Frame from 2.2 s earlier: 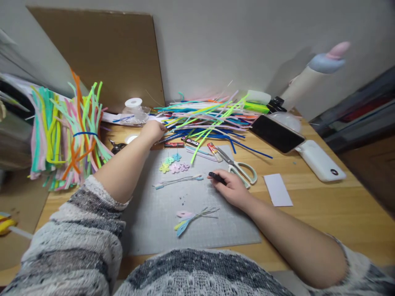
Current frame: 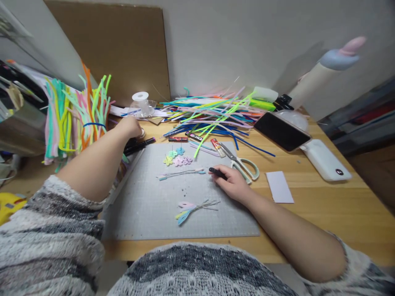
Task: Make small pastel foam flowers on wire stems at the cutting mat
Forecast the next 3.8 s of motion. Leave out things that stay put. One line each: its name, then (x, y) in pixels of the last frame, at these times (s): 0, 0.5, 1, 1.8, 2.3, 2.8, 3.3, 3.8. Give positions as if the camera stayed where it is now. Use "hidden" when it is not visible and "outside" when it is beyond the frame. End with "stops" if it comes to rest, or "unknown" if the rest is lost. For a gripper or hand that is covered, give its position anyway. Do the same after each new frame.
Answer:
thin floral wire: (150, 120) (147, 120) (144, 120) (145, 121) (145, 121) (136, 119) (140, 120) (154, 130)

